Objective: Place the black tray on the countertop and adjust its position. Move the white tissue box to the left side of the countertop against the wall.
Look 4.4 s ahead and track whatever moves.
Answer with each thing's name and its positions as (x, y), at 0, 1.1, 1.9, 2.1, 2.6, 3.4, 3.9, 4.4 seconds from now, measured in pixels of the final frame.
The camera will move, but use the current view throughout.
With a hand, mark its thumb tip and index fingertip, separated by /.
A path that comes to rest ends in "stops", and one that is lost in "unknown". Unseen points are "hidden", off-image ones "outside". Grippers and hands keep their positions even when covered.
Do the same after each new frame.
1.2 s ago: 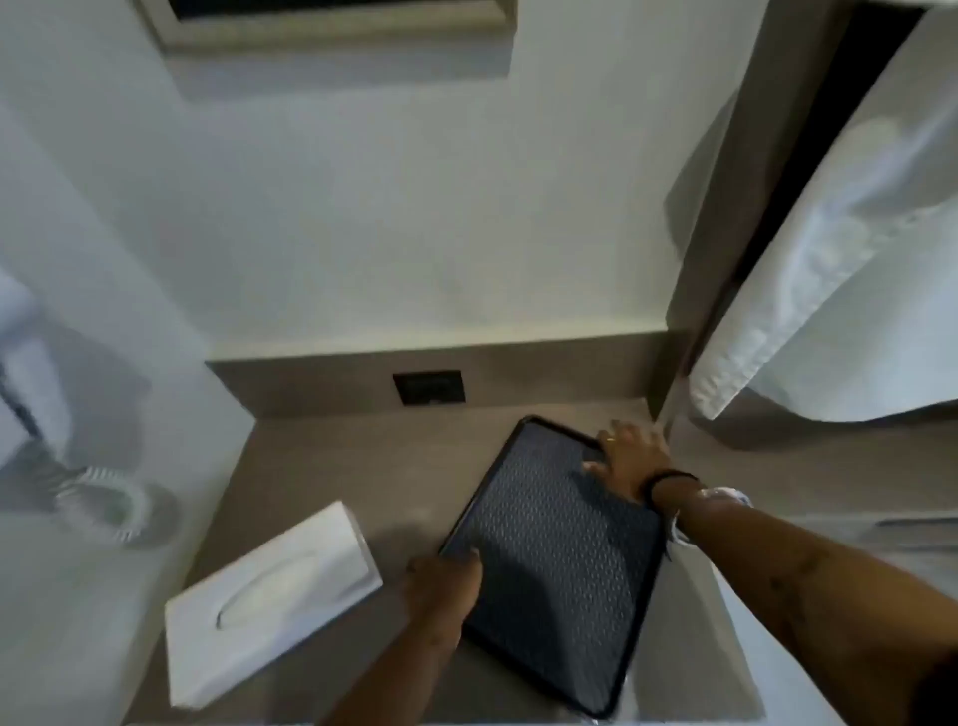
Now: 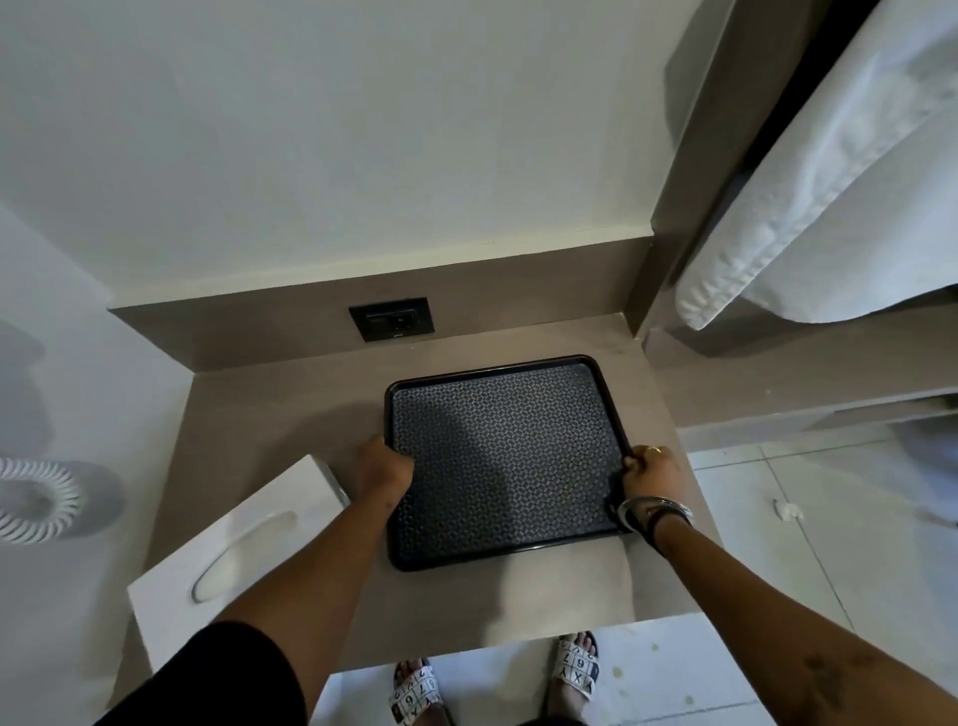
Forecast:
black rectangular tray: (506, 461) (504, 445) (490, 407) stops
white tissue box: (242, 560) (242, 560) (242, 560) (242, 560) (253, 553) (217, 471) (214, 444) (201, 445)
left hand: (404, 455)/(406, 461) (519, 602)/(485, 534) (494, 541)/(470, 485) (471, 526)/(442, 463) (278, 614)/(241, 496) (262, 495)/(173, 451) (261, 451)/(170, 438) (266, 499)/(217, 444)
right hand: (637, 465)/(634, 459) (538, 573)/(563, 516) (517, 515)/(539, 464) (496, 541)/(513, 477) (366, 629)/(373, 540) (349, 626)/(367, 542) stops

